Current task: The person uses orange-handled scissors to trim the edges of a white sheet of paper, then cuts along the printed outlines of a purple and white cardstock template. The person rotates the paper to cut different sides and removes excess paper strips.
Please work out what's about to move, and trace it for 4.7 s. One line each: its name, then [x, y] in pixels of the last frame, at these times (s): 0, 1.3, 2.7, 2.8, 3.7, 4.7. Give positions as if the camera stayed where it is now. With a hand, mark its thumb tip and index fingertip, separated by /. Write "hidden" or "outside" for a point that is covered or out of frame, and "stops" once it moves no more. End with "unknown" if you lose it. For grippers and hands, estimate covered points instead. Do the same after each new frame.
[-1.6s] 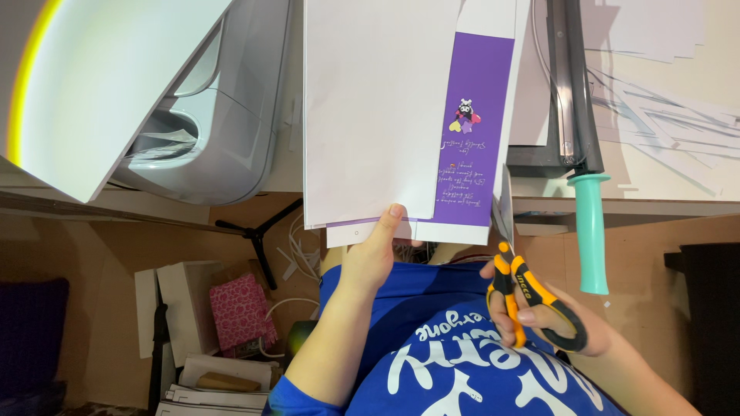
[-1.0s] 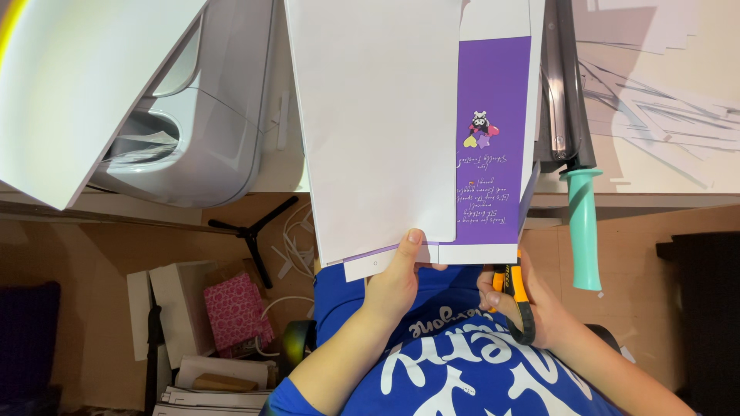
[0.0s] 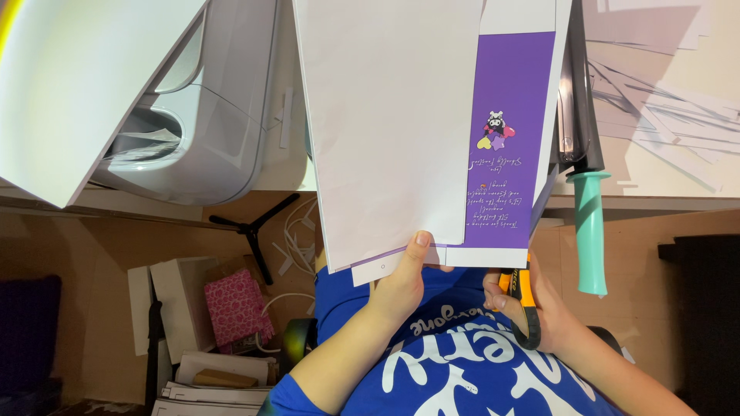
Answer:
orange and black scissors: [519, 275] [516, 277] [527, 253] [532, 254] [536, 279] [573, 180]
purple and white cardstock template with white sheet: [428, 110] [427, 112] [437, 110] [442, 115] [464, 129] [468, 128]
left hand: [425, 230]/[447, 269] [423, 232]/[443, 270] [413, 227]/[426, 265] [419, 232]/[433, 275] [430, 244]/[450, 279] [433, 253]/[451, 292]
right hand: [494, 296]/[486, 254] [490, 289]/[488, 247] [525, 313]/[492, 267] [513, 300]/[482, 277] [500, 294]/[516, 224] [515, 281]/[527, 229]

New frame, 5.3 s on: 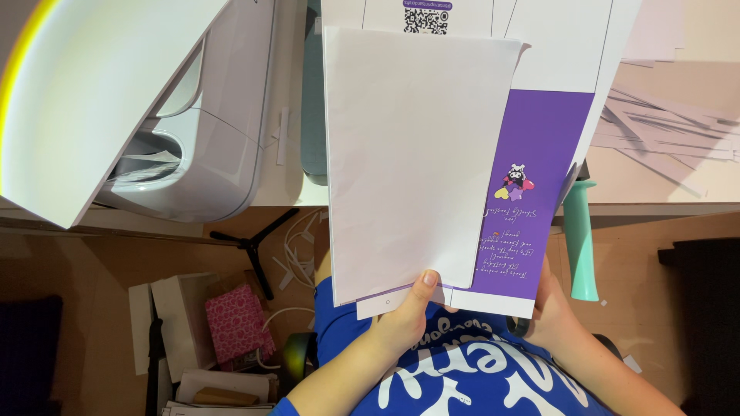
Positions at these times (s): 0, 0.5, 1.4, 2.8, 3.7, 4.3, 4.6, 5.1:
orange and black scissors: [570, 183] [573, 182] [580, 192] [592, 173] [548, 288] [611, 187] [617, 187] [627, 181]
purple and white cardstock template with white sheet: [462, 150] [464, 152] [468, 158] [473, 159] [470, 171] [474, 176] [478, 177] [484, 182]
left hand: [432, 272]/[454, 307] [434, 273]/[454, 309] [425, 274]/[438, 317] [428, 279]/[442, 320] [423, 283]/[438, 269] [419, 287]/[426, 261] [424, 290]/[431, 269] [426, 292]/[435, 285]

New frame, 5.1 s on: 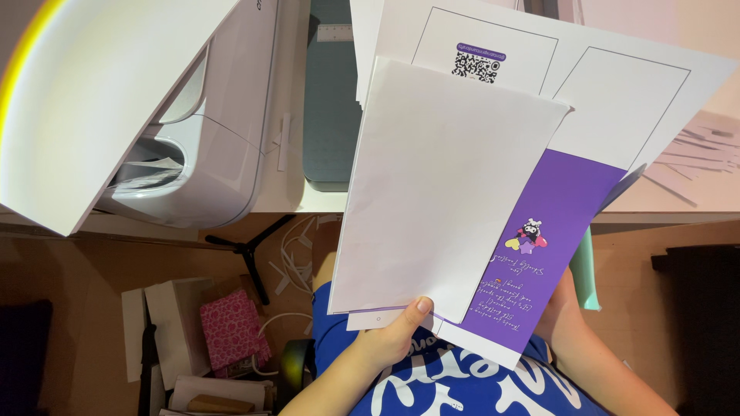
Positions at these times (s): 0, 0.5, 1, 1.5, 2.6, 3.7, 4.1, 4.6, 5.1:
orange and black scissors: [622, 187] [632, 176] [529, 260] [529, 257] [543, 255] [550, 262] [547, 266] [538, 286] [538, 287]
purple and white cardstock template with white sheet: [483, 187] [485, 190] [437, 179] [435, 197] [449, 198] [456, 201] [458, 204] stops
left hand: [425, 296]/[435, 289] [427, 299]/[445, 299] [388, 293]/[388, 265] [381, 304]/[378, 277] [393, 308]/[393, 281] [399, 309]/[406, 294] [399, 312]/[402, 297] [399, 314]/[402, 292] [401, 313]/[409, 305]
right hand: [510, 291]/[521, 248] [503, 293]/[518, 236] [498, 293]/[492, 254] [492, 281]/[492, 249] [523, 295]/[510, 238] [524, 300]/[518, 236] [521, 293]/[516, 235] [520, 289]/[515, 234] [520, 286]/[516, 236]

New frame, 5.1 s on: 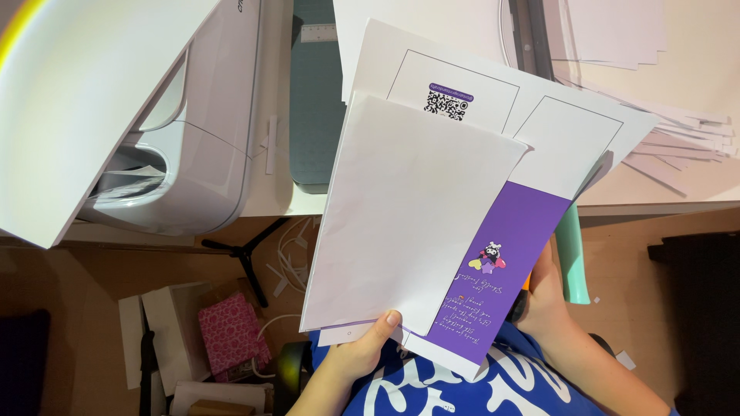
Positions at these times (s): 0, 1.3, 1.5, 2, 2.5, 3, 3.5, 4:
orange and black scissors: [527, 281] [532, 280] [532, 280] [527, 278] [543, 271] [541, 276] [535, 268] [534, 241]
purple and white cardstock template with white sheet: [451, 203] [449, 205] [449, 206] [449, 206] [455, 213] [455, 214] [443, 207] [399, 198]
left hand: [393, 312]/[402, 303] [385, 316]/[388, 352] [386, 315]/[390, 351] [386, 313]/[392, 346] [386, 318]/[390, 351] [385, 320]/[391, 356] [375, 312]/[373, 290] [319, 244]/[332, 212]
right hand: [509, 281]/[505, 231] [512, 273]/[507, 233] [512, 272]/[507, 234] [504, 269]/[498, 234] [508, 262]/[503, 230] [509, 262]/[505, 232] [509, 257]/[505, 229] [504, 272]/[501, 250]

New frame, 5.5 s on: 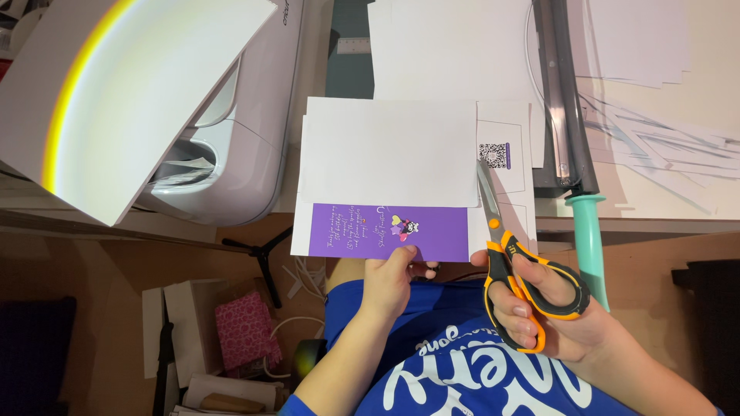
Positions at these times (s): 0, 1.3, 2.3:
orange and black scissors: [506, 248] [549, 283] [533, 284]
purple and white cardstock template with white sheet: [416, 181] [406, 146] [410, 143]
left hand: [412, 246]/[421, 243] [412, 218]/[408, 206] [419, 222]/[417, 209]
right hand: [517, 259]/[474, 263] [539, 322]/[513, 283] [524, 331]/[501, 282]

